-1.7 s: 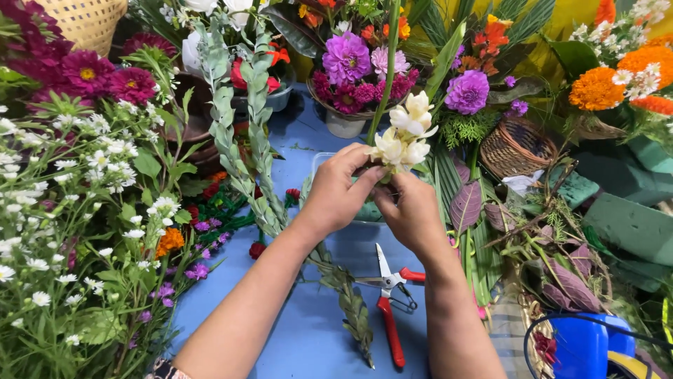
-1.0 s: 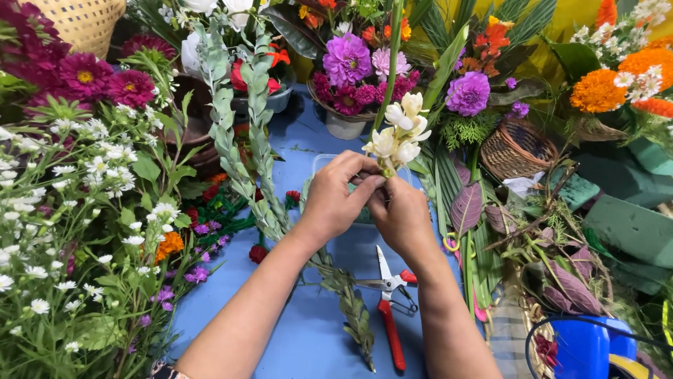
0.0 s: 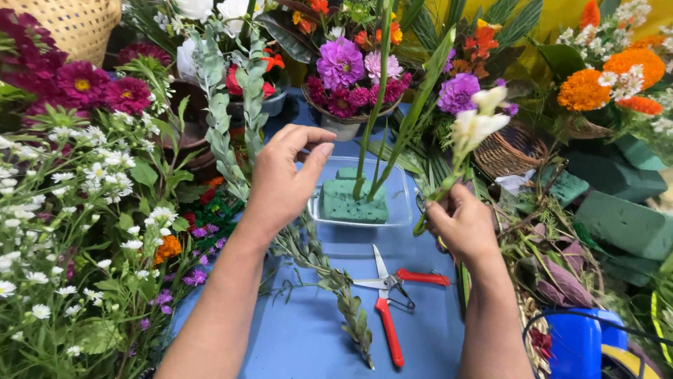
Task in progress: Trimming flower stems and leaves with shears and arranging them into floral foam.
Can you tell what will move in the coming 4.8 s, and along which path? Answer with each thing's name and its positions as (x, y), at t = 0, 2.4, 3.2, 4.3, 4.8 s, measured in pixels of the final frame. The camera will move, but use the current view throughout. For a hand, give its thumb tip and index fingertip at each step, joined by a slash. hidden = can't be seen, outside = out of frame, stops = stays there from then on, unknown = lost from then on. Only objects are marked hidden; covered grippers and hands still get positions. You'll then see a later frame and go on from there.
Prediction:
white tuberose flower stem: (466, 142) (416, 181) stops
slender green gladiolus stalk: (380, 95) (380, 95) (380, 95) (392, 79) (350, 81)
left hand: (328, 147)/(336, 139) outside (335, 229)/(332, 211) (348, 175)/(348, 168) (342, 176)/(339, 176)
right hand: (425, 210)/(434, 210) (401, 248)/(407, 245) (389, 239)/(399, 236) (366, 198)/(376, 199) (367, 197)/(374, 196)

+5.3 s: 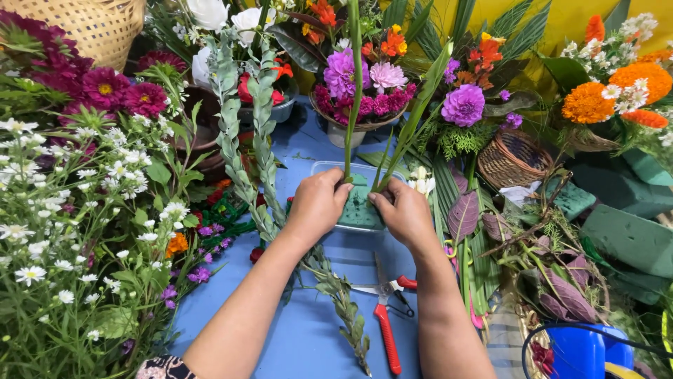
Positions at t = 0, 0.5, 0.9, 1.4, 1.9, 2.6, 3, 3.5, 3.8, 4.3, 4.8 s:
slender green gladiolus stalk: (357, 86) (348, 87) (345, 90) (346, 90) (345, 91) (344, 90) (345, 90) (349, 86) (360, 88) (344, 82) (327, 83)
leafy green gladiolus stalk: (412, 121) (412, 120) (415, 118) (413, 119) (450, 122) (442, 125) (431, 121) (429, 120) stops
left hand: (349, 188)/(343, 187) (345, 189)/(341, 191) (345, 190)/(339, 195) (344, 189)/(337, 196) (344, 192)/(334, 198) (346, 194)/(334, 200) (347, 194)/(335, 201) (347, 193)/(336, 200) (352, 188)/(342, 194) (349, 178)/(352, 175) (348, 176)/(349, 175)
right hand: (372, 200)/(380, 201) (373, 197)/(382, 200) (374, 194)/(380, 201) (374, 192)/(380, 200) (389, 176)/(386, 180) (379, 185)/(380, 187) (372, 187)/(374, 190) stops

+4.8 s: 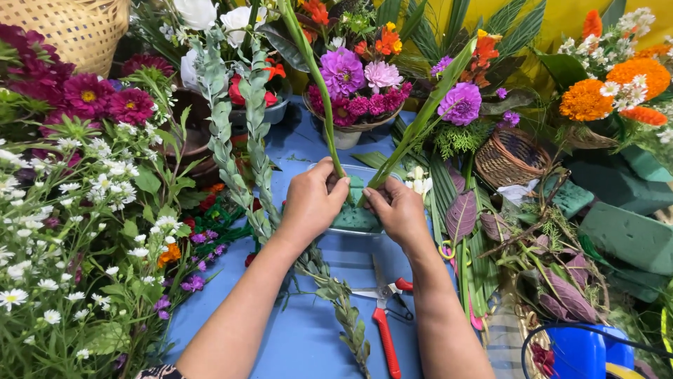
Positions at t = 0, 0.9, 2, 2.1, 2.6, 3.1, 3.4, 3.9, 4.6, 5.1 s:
slender green gladiolus stalk: (321, 86) (326, 106) (340, 108) (340, 107) (345, 108) (334, 111) (335, 112) (334, 115) (323, 118) (331, 118)
left hand: (344, 180)/(345, 179) (348, 191)/(344, 194) (348, 196)/(343, 201) (348, 196)/(343, 202) (356, 191)/(355, 186) (351, 189)/(350, 188) (348, 190)/(349, 189) stops

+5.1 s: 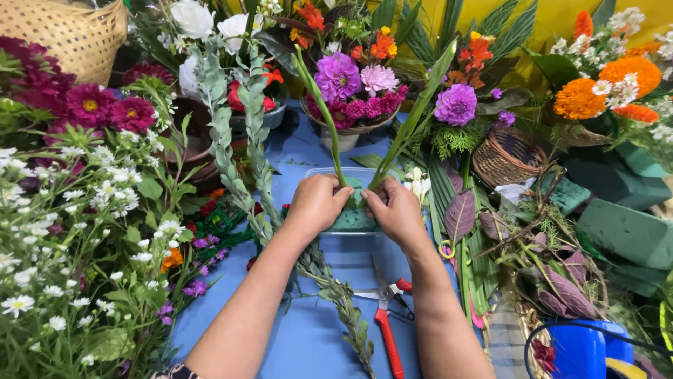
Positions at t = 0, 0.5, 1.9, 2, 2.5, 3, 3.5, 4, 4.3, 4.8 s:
leafy green gladiolus stalk: (414, 119) (411, 124) (416, 116) (415, 116) (414, 117) (406, 133) stops
forked grey-green eucalyptus branch: (263, 219) (263, 219) (263, 219) (263, 219) (263, 219) (263, 219) (269, 228) (266, 232) (272, 223) (264, 207)
left hand: (350, 192)/(344, 194) (330, 193)/(332, 178) (349, 194)/(343, 195) (348, 194)/(343, 194) (348, 195)/(342, 195) (335, 186)/(333, 177) (230, 130)/(238, 116) (211, 145)/(207, 143) (237, 149)/(235, 163) (246, 143)/(237, 141)
right hand: (364, 197)/(372, 201) (399, 191)/(393, 184) (365, 190)/(371, 193) (365, 190)/(370, 193) (368, 189)/(369, 191) (385, 177)/(392, 179) (307, 244)/(307, 232) (295, 267)/(294, 232) (303, 251)/(298, 223) (305, 254)/(294, 230)

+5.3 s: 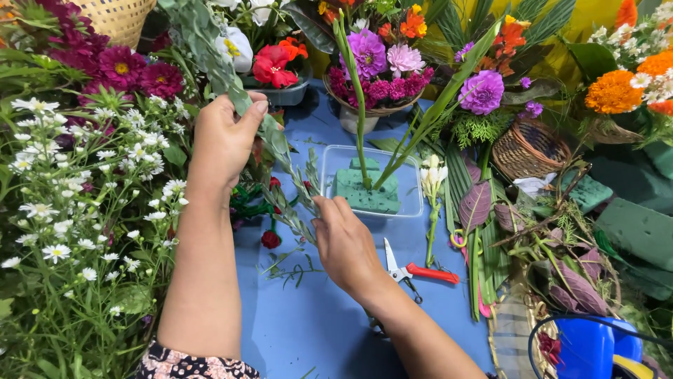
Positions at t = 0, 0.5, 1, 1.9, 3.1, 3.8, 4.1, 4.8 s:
forked grey-green eucalyptus branch: (286, 168) (278, 172) (259, 187) (277, 182) (282, 171) (287, 173) (285, 172) (292, 174)
red-handled pruning shears: (400, 277) (400, 277) (400, 277) (400, 277) (400, 277) (400, 286) (404, 285) (380, 243)
left hand: (266, 103)/(270, 101) (270, 111)/(270, 99) (239, 98)/(248, 78) (262, 99)/(253, 83) (273, 123)/(267, 133) (276, 123)/(273, 128) (272, 119)/(261, 138) (284, 123)/(274, 129)
right hand: (314, 222)/(313, 200) (320, 207)/(305, 196) (311, 253)/(303, 238) (365, 235)/(371, 237) (378, 248)/(398, 230) (378, 315)/(416, 250) (395, 305)/(417, 260) (378, 248)/(375, 229)

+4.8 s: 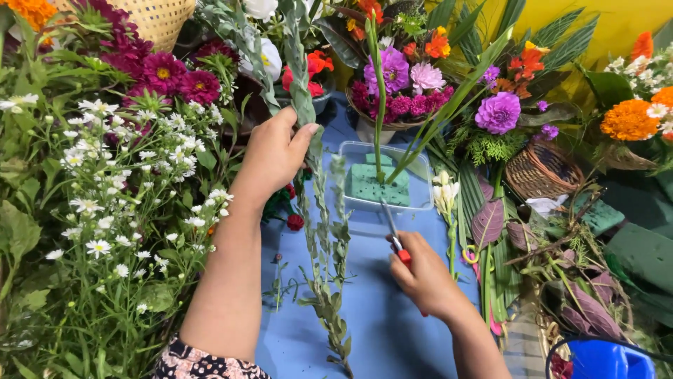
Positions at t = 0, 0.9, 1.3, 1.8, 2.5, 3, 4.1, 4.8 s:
red-handled pruning shears: (402, 255) (367, 259) (368, 259) (365, 260) (356, 260) (350, 263) (348, 262) (354, 261)
left hand: (311, 132)/(300, 137) (320, 121)/(317, 118) (316, 123)/(301, 148) (316, 121)/(303, 148) (315, 126)/(302, 149) (311, 125)/(300, 148) (317, 136)/(304, 147) (319, 135)/(304, 148)
right hand: (394, 260)/(391, 240) (353, 261)/(353, 254) (356, 262)/(351, 253) (350, 266)/(356, 264) (339, 264)/(342, 266) (337, 267)/(330, 261) (333, 269)/(330, 264) (334, 262)/(321, 252)

